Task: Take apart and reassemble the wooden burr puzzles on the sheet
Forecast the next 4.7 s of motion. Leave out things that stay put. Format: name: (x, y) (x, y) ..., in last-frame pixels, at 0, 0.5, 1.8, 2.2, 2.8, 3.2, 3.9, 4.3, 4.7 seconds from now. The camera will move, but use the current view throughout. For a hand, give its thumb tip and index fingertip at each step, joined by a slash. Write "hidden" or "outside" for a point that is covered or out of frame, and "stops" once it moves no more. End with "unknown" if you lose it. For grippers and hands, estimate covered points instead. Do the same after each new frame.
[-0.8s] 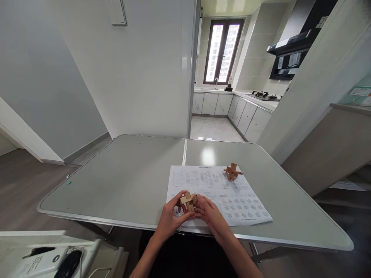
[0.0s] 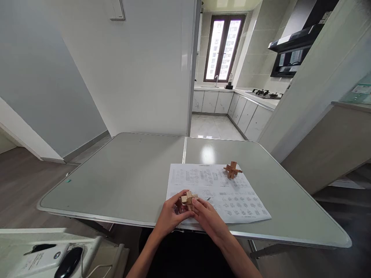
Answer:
light wooden block burr puzzle: (188, 201) (186, 199) (232, 182) stops
left hand: (195, 213)/(190, 191) (194, 211)/(188, 190) (192, 204)/(192, 199) (191, 202)/(192, 200) (188, 200)/(189, 199) stops
right hand: (195, 198)/(186, 199) (196, 196)/(192, 194) (238, 182)/(236, 194) (240, 183)/(239, 196) (217, 196)/(218, 207) stops

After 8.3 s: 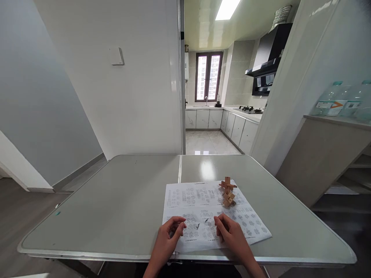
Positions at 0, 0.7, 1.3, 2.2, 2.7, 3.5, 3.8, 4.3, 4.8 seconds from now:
brown side-notched wooden slat: (227, 185) (227, 185) (227, 185) (224, 180) (194, 208) (186, 226) stops
brown slotted wooden slat: (227, 182) (227, 182) (227, 182) (225, 178) (194, 206) (187, 224) stops
brown C-notched wooden slat: (228, 186) (228, 186) (228, 186) (224, 180) (192, 208) (183, 226) stops
left hand: (185, 223)/(186, 223) (184, 223)/(186, 223) (184, 223)/(186, 223) (184, 223)/(186, 224) (181, 220)/(183, 216) (192, 243)/(184, 211) stops
right hand: (214, 217)/(218, 230) (214, 218)/(217, 230) (232, 192)/(233, 191) (229, 177)/(229, 179) (202, 204)/(200, 204) (196, 222)/(192, 222) stops

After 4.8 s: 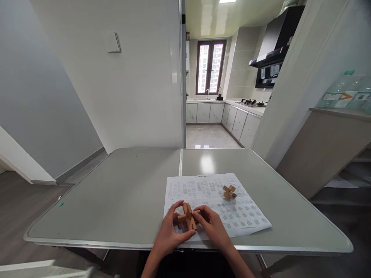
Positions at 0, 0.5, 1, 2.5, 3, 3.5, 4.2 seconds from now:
brown side-notched wooden slat: (189, 217) (189, 217) (186, 215) (190, 222) (188, 228) (188, 228) (187, 223)
left hand: (193, 232)/(185, 202) (193, 232)/(184, 202) (191, 229)/(184, 204) (198, 245)/(182, 202) (195, 252)/(189, 211) (195, 250)/(189, 211) (194, 238)/(186, 207)
right hand: (195, 213)/(193, 214) (194, 213)/(193, 214) (194, 217)/(193, 208) (199, 220)/(194, 223) (197, 222)/(192, 224) (196, 223)/(192, 226) (196, 220)/(197, 224)

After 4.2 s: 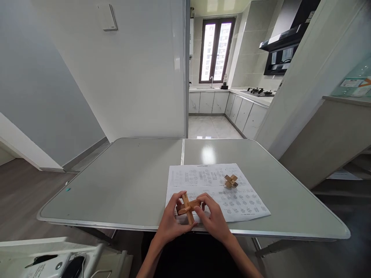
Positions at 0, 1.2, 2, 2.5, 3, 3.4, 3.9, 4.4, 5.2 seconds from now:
brown side-notched wooden slat: (188, 208) (189, 210) (187, 206) (184, 205) (182, 206) (186, 206) (188, 204) (196, 201) (195, 200)
brown slotted wooden slat: (188, 208) (189, 210) (185, 201) (184, 201) (183, 202) (186, 201) (187, 202) (196, 193) (193, 193)
brown C-notched wooden slat: (189, 207) (186, 211) (184, 206) (183, 205) (182, 205) (184, 204) (186, 206) (189, 198) (188, 200)
left hand: (194, 222)/(187, 194) (198, 228)/(189, 192) (193, 224)/(184, 187) (191, 221)/(182, 187) (190, 222)/(183, 187) (187, 217)/(184, 188) (191, 219)/(184, 188) (192, 208)/(188, 191) (190, 195)/(188, 203)
right hand: (197, 205)/(197, 209) (195, 203)/(199, 216) (194, 204)/(195, 215) (193, 205)/(193, 215) (191, 204)/(194, 215) (195, 203)/(197, 214) (196, 204)/(199, 215) (202, 197)/(204, 210) (201, 198)/(191, 198)

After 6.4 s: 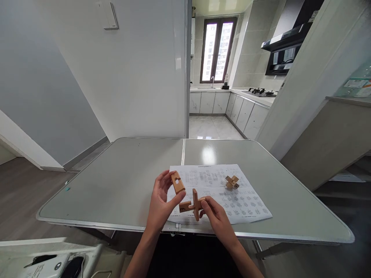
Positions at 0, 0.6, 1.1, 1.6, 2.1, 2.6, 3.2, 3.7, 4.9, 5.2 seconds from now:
brown side-notched wooden slat: (178, 183) (178, 193) (182, 192) (182, 192) (182, 192) (182, 192) (182, 192) (184, 195) (174, 178) (174, 178)
brown slotted wooden slat: (196, 205) (204, 196) (204, 198) (200, 203) (172, 198) (173, 197) (173, 199) hidden (169, 181) (169, 181)
brown C-notched wooden slat: (191, 205) (199, 195) (199, 196) (198, 201) (201, 195) (195, 191) (185, 191) (187, 195) (180, 176) (180, 176)
left hand: (184, 191)/(171, 172) (181, 200)/(176, 184) (188, 207)/(182, 183) (203, 216)/(204, 188) (177, 207)/(174, 183) (179, 205)/(175, 185) (178, 204)/(174, 186) (188, 204)/(186, 185) (171, 198)/(162, 181) (171, 196)/(161, 181)
right hand: (203, 201)/(197, 208) (210, 194)/(205, 199) (210, 195)/(205, 201) (208, 198)/(204, 207) (213, 194)/(208, 199) (201, 189)/(200, 191) (193, 194)/(189, 193) (195, 195)/(188, 191) (212, 198)/(210, 197) (210, 201)/(206, 201)

